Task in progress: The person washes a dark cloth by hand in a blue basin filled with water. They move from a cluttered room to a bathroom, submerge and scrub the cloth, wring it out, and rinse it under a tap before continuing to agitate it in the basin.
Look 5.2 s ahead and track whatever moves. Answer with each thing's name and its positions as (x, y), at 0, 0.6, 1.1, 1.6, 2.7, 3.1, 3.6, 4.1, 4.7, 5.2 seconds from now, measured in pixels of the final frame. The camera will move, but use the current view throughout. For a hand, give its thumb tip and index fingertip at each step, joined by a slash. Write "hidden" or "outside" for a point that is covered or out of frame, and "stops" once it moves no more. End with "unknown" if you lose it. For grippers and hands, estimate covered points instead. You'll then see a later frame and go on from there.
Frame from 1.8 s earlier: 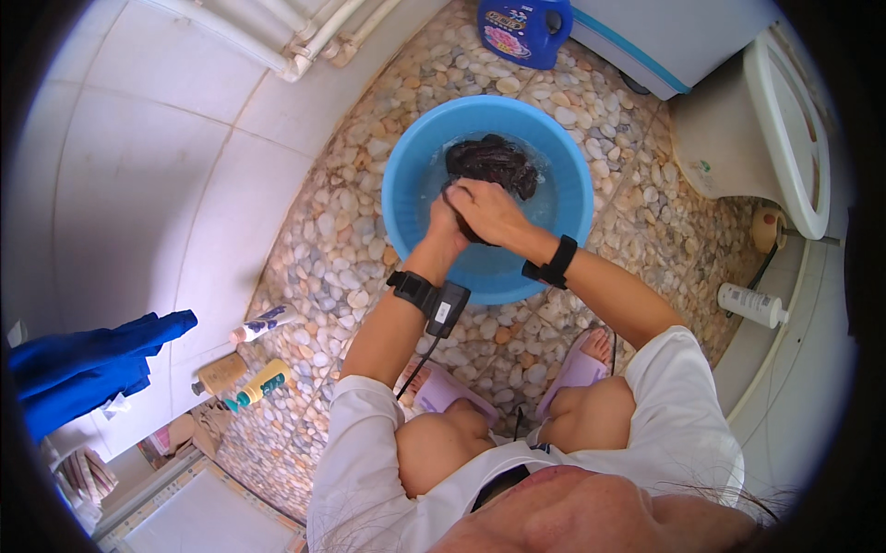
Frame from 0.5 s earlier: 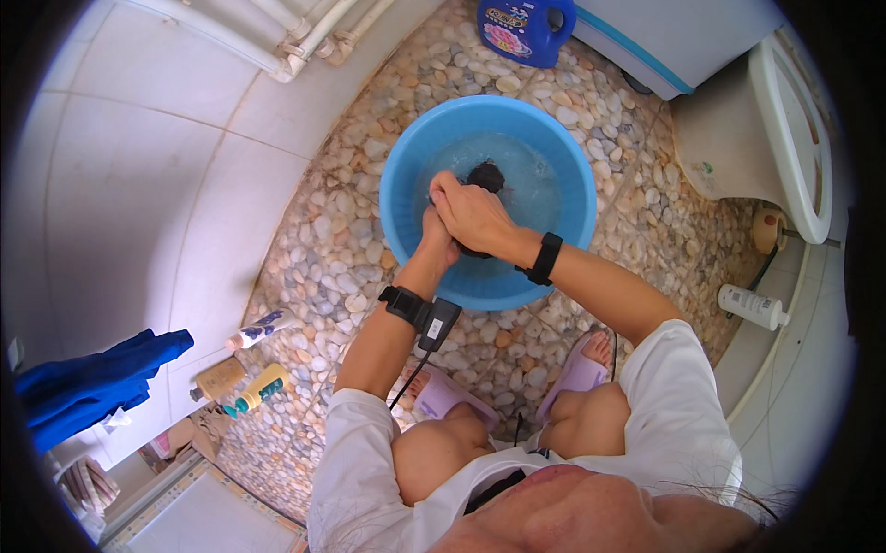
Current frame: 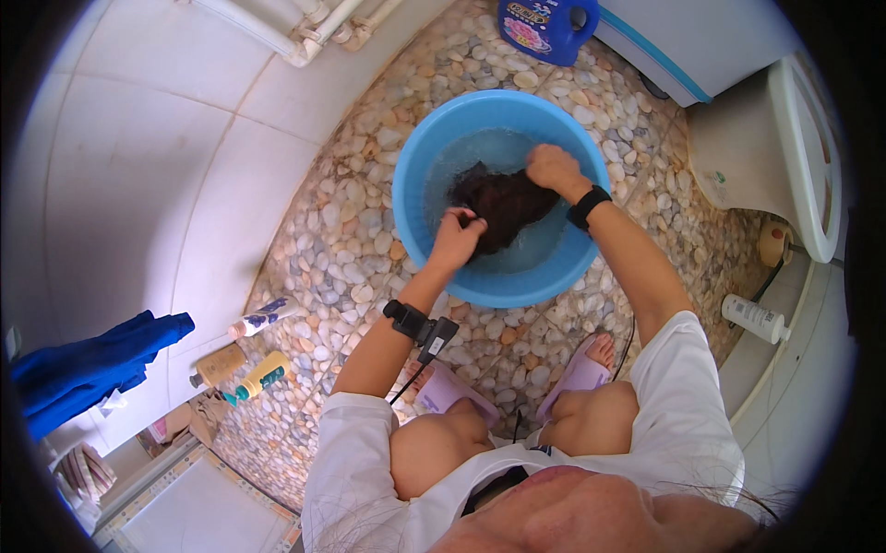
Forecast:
dark brown cloth: (501, 205) (479, 226) (491, 225) (504, 218) (499, 194) (503, 166) (527, 200) (505, 217) (505, 178) (475, 172)
left hand: (487, 220)/(475, 214) (458, 164)/(489, 176) (467, 177)/(482, 183) (469, 180)/(468, 192) (485, 212)/(472, 196) (495, 258)/(493, 245) (494, 254)/(492, 249) (458, 224)/(459, 211) (467, 249)/(475, 248) (460, 256)/(466, 259)
right hand: (523, 173)/(528, 168) (458, 195)/(465, 178) (480, 171)/(488, 177) (517, 189)/(515, 165) (522, 181)/(512, 170) (539, 107)/(527, 111) (577, 276)/(585, 273) (509, 196)/(509, 192) (538, 87)/(532, 88) (418, 208)/(414, 198)

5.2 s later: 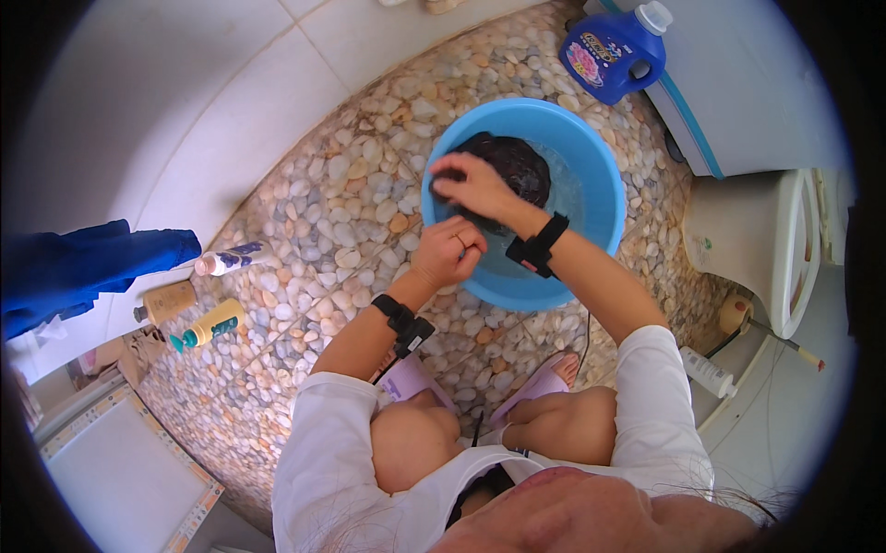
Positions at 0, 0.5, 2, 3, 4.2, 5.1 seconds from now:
dark brown cloth: (507, 169) (502, 196) (512, 234) (525, 211) (507, 209) (487, 222)
left hand: (472, 245)/(478, 250) (456, 240)/(460, 244) (459, 201)/(466, 186) (477, 233)/(478, 225) (497, 170)/(484, 162) (486, 172)/(500, 185)
right hand: (440, 186)/(437, 175) (532, 254)/(530, 251) (559, 232)/(544, 227) (552, 215)/(540, 204) (533, 188)/(533, 185) (498, 199)/(485, 184)

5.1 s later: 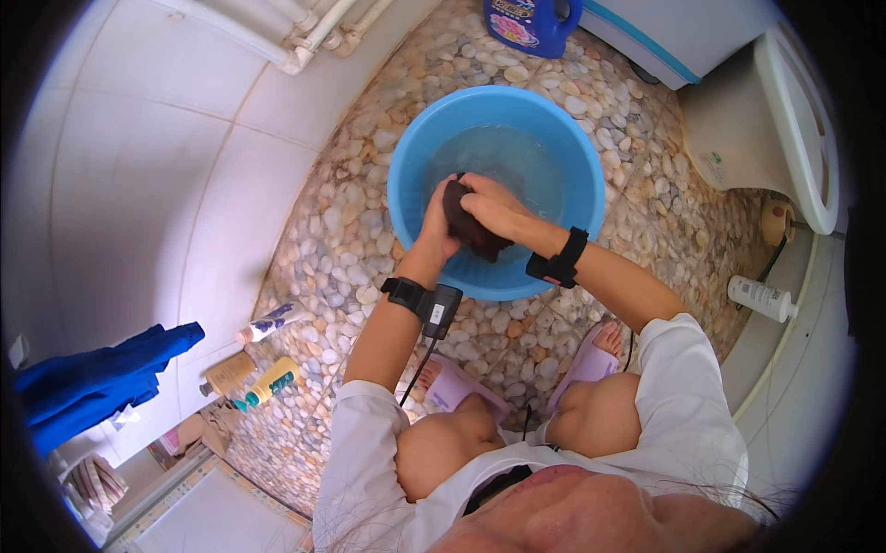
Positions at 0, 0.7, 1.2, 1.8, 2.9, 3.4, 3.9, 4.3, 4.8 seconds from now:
dark brown cloth: (471, 224) (494, 198) (473, 205) (474, 226) (475, 224) (497, 200) (476, 207) (467, 221) (485, 198)
left hand: (453, 177)/(475, 183) (467, 189)/(453, 183) (460, 184)/(468, 196) (455, 189)/(465, 187) (455, 176)/(464, 175) (454, 175)/(454, 179) (450, 178)/(465, 188) (452, 189)/(472, 187) (452, 194)/(437, 189)
right hand: (466, 201)/(454, 190) (511, 171)/(516, 173) (491, 204)/(490, 192) (463, 193)/(472, 201) (451, 216)/(451, 208) (504, 167)/(510, 174) (476, 198)/(471, 192) (454, 202)/(458, 203) (512, 162)/(512, 153)

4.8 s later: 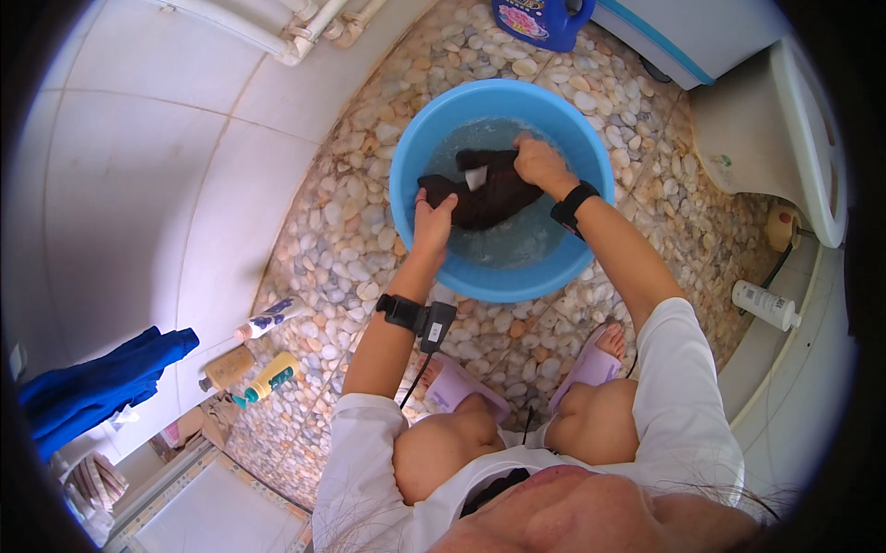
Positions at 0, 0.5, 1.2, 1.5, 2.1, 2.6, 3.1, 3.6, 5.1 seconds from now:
dark brown cloth: (487, 195) (478, 204) (499, 200) (490, 195) (468, 207) (483, 195) (480, 228) (501, 230) (502, 214)
left hand: (454, 191)/(439, 185) (458, 169)/(474, 181) (448, 165)/(459, 171) (491, 207)/(494, 230) (458, 181)/(479, 180) (515, 240)/(502, 206) (453, 170)/(480, 180) (466, 181)/(478, 184) (484, 184)/(472, 173)
right hand: (516, 158)/(516, 149) (468, 197)/(471, 177) (509, 151)/(516, 147) (521, 208)/(517, 177) (464, 189)/(470, 189) (489, 175)/(494, 171) (470, 207)/(465, 190) (484, 171)/(490, 178) (490, 196)/(492, 154)

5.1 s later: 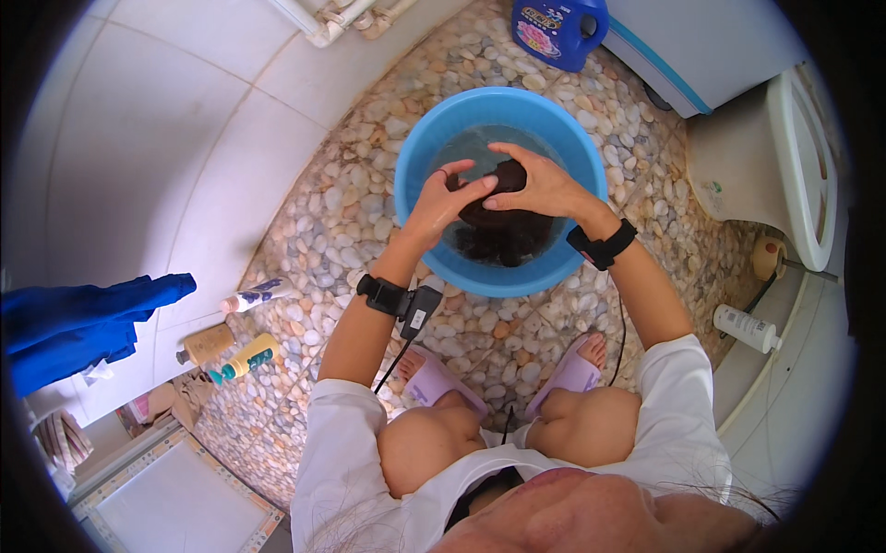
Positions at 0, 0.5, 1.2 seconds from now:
dark brown cloth: (500, 210) (490, 164) (495, 200)
left hand: (486, 179)/(474, 170) (450, 185)/(439, 167) (460, 209)/(453, 195)
right hand: (491, 190)/(496, 153) (563, 112)/(555, 101) (527, 162)/(519, 159)

